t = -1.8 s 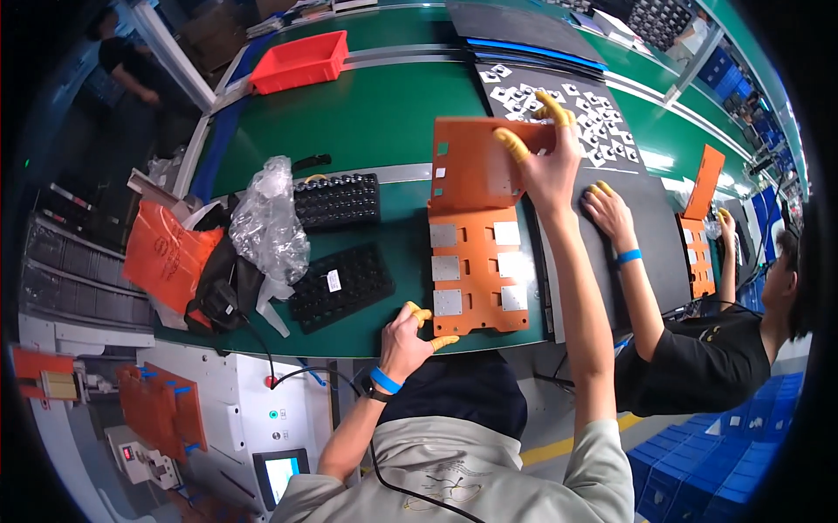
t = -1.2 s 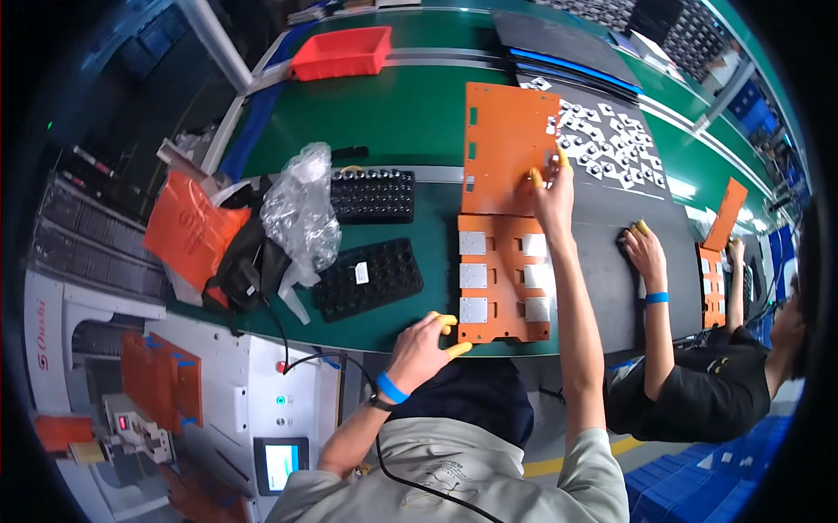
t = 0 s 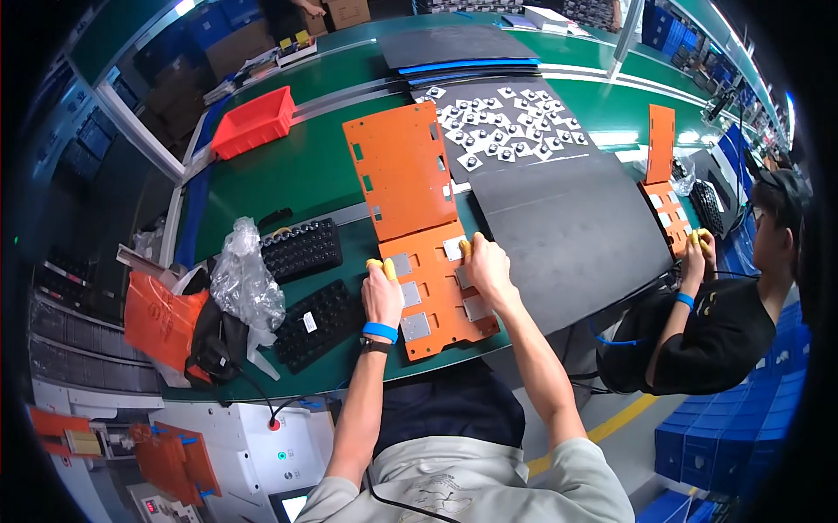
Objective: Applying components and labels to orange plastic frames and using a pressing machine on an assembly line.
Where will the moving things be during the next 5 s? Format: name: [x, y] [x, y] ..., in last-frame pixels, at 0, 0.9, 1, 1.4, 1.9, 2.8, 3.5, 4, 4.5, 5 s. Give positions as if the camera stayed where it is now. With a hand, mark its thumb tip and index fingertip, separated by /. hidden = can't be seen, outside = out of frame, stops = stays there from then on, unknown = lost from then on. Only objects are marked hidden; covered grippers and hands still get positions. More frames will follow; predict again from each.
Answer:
pair of square silver-backed lens boards: [460, 260] [538, 168] [543, 142] [531, 96] [507, 99] hidden hidden hidden hidden hidden
pair of square silver-backed lens boards: [403, 277] [360, 292] [347, 309] [352, 337] [357, 315] [427, 241] [510, 104] [487, 85] [475, 88] hidden
left hand: [388, 263]/[381, 270] [342, 275]/[352, 267] [332, 293]/[343, 286] [347, 326]/[352, 319] [354, 301]/[362, 288] [404, 223]/[406, 228] [393, 296]/[391, 293] [366, 290]/[368, 290] [371, 295]/[374, 293] [411, 315]/[392, 318]
right hand: [466, 243]/[478, 246] [533, 152]/[543, 153] [537, 128]/[543, 128] [525, 99]/[528, 100] [506, 109]/[507, 109] [426, 243]/[438, 227] [503, 100]/[509, 102] [485, 86]/[484, 82] [481, 92]/[488, 95] [486, 236]/[505, 239]

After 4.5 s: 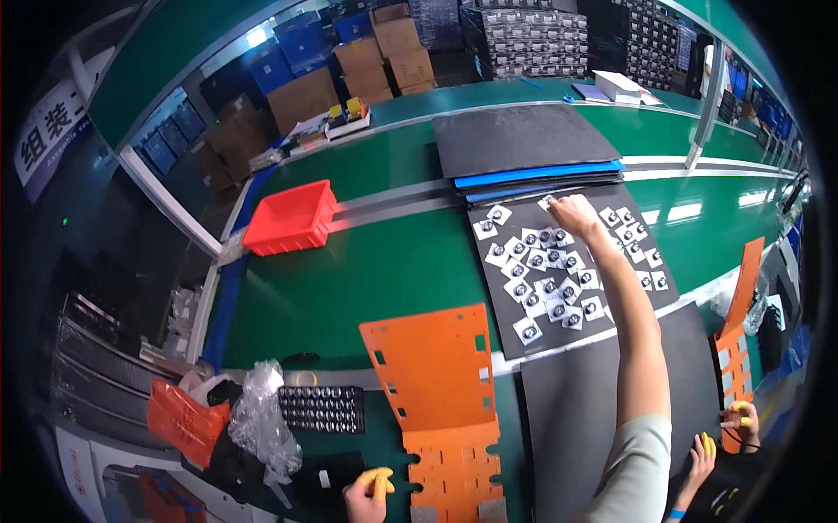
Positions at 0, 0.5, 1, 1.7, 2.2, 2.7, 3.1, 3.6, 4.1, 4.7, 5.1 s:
square silver-backed lens board: [492, 510] [492, 510] [490, 504] [529, 420] [558, 242] [543, 213] [559, 204] stops
square silver-backed lens board: [423, 515] [423, 515] [425, 509] [452, 500] [451, 501] [447, 487] [437, 479] [451, 481] [641, 337] [660, 277] hidden
left hand: [385, 474]/[389, 470] [422, 493]/[404, 490] [422, 504]/[412, 505] [443, 500]/[443, 499] [442, 500]/[440, 501] [437, 489]/[437, 491] [430, 482]/[431, 486] [443, 484]/[444, 480] [460, 478]/[466, 467] [452, 481]/[457, 476] [453, 481]/[457, 477]
right hand: [558, 213]/[566, 217] [521, 443]/[542, 443] [509, 498]/[515, 498] [539, 420]/[542, 425] [549, 243]/[552, 242] [544, 218]/[548, 221] [538, 241]/[544, 244] [461, 482]/[470, 469] [631, 333]/[630, 328] [662, 275]/[661, 276] [668, 289]/[671, 261]

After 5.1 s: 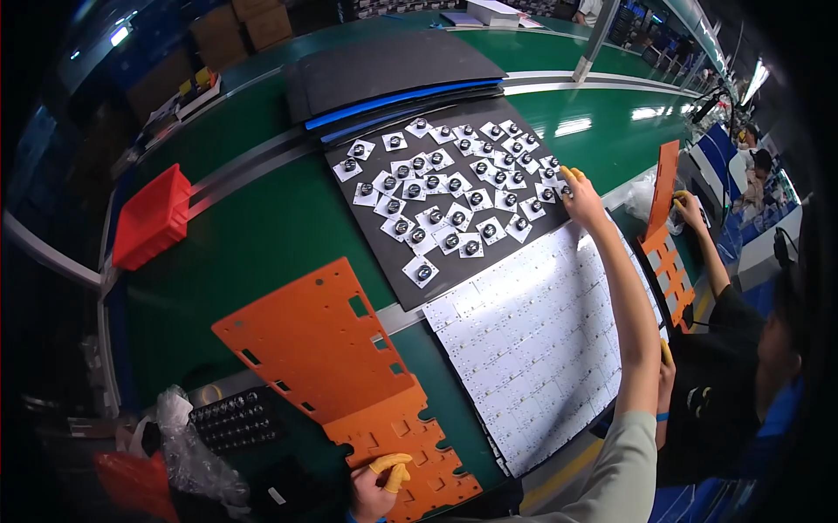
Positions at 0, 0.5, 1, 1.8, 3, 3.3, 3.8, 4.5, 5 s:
orange hinged jig: [659, 238] [659, 238] [659, 238] [659, 238] [659, 238] [659, 238] [659, 238] [658, 322] [545, 400]
small bunch of white lens boards: [557, 183] [553, 171] [561, 160] [589, 165] [711, 337] [711, 337] [711, 337] [711, 337] hidden
left hand: [401, 463]/[404, 456] [394, 464]/[402, 455] [390, 464]/[395, 457] [394, 456]/[398, 447] [384, 445]/[389, 435] [382, 445]/[387, 434] [383, 447]/[388, 437] [386, 455]/[392, 445] outside/[463, 517]
right hand: [566, 194]/[564, 166] [542, 169]/[560, 153] [561, 152]/[569, 149] [576, 163]/[585, 155] [662, 413]/[622, 366] [668, 414]/[635, 362] [636, 385]/[635, 372] [669, 354]/[668, 338] [570, 477]/[555, 449]

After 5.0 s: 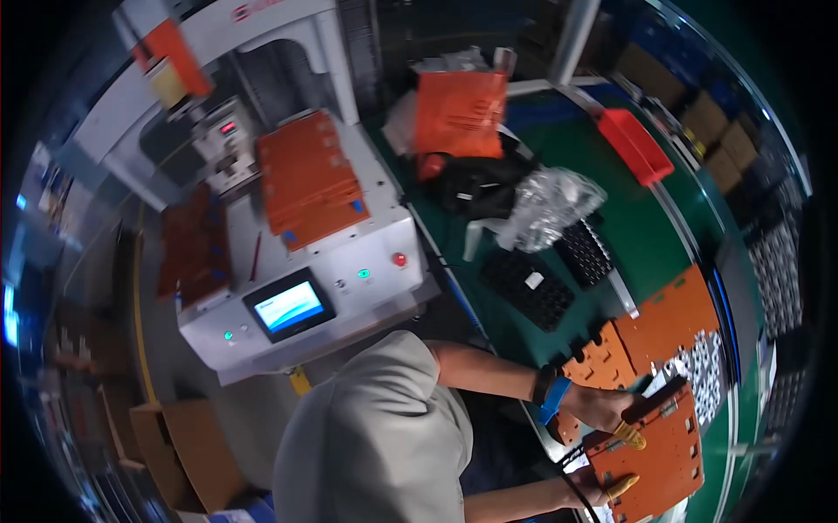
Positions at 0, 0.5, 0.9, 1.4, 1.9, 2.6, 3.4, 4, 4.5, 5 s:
orange hinged jig: [648, 451] [615, 306] [499, 314] [357, 326] [185, 269] [169, 261] [173, 240] [182, 241] stops
left hand: [641, 442]/[648, 419] [522, 295]/[538, 264] [366, 285]/[398, 268] [254, 275]/[281, 261] [176, 361]/[172, 312] [157, 297]/[156, 288] [152, 254]/[167, 243] [182, 256]/[171, 253] [228, 311]/[212, 329] [250, 334]/[234, 333]
right hand: [631, 482]/[638, 466] [572, 374]/[597, 358] [567, 388]/[556, 347] [463, 349]/[436, 312] [214, 288]/[210, 274] [217, 276]/[215, 275] [422, 306]/[398, 290] [487, 320]/[455, 309] [468, 301]/[440, 298] [322, 224]/[308, 190]

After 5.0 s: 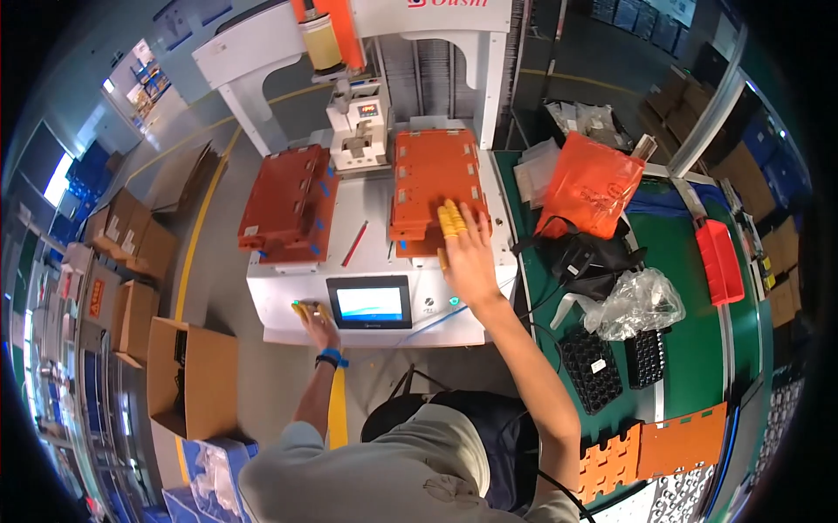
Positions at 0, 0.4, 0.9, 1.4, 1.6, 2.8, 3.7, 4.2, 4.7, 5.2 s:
orange hinged jig: [436, 180] [439, 182] [434, 181] [445, 216] [479, 234] outside outside outside outside outside
left hand: [319, 306]/[303, 298] [322, 310]/[301, 301] [396, 261]/[409, 243] [380, 207]/[390, 189] [376, 220]/[399, 203] [595, 499]/[605, 502] [588, 474]/[571, 482] [585, 432]/[551, 433] [582, 372]/[547, 390] [551, 472]/[588, 462]
right hand: [448, 248]/[449, 211] [450, 215]/[443, 193] [438, 212]/[437, 201] [437, 267]/[460, 226] [490, 306]/[531, 271] outside outside outside outside outside

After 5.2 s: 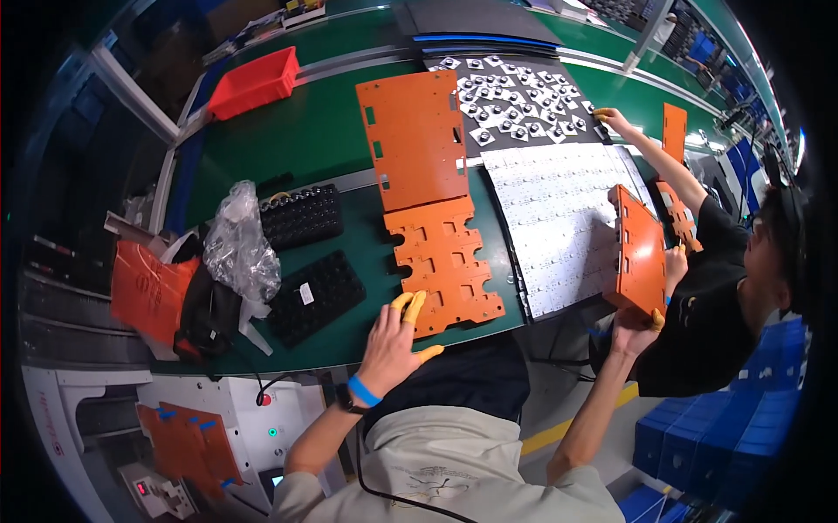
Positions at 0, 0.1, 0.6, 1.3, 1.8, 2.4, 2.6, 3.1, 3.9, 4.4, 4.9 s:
orange hinged jig: [636, 255] [639, 253] [647, 259] [731, 230] [731, 230] hidden hidden hidden hidden hidden hidden
small stack of white LED boards: hidden hidden hidden hidden [533, 282] [532, 285] [527, 289] [513, 290] [458, 302] [422, 300] [441, 305]
white square LED board: hidden hidden hidden hidden hidden hidden hidden hidden [527, 261] [526, 261] [504, 259]
left hand: [434, 340]/[422, 297] [438, 335]/[424, 292] [439, 335]/[430, 301] [440, 334]/[429, 300] [436, 332]/[415, 298] [497, 298]/[509, 292] [503, 292]/[514, 288] [490, 296]/[502, 294] [444, 269]/[472, 264] [406, 265]/[439, 257] [424, 264]/[460, 265]
right hand: [657, 311]/[656, 291] [658, 308]/[658, 285] [661, 316]/[663, 292] [669, 256]/[663, 242] [509, 261]/[529, 222] [525, 321]/[533, 298] [528, 316]/[530, 303] [524, 305]/[520, 288] [479, 315]/[471, 288] [522, 275]/[523, 250] [509, 261]/[507, 251]

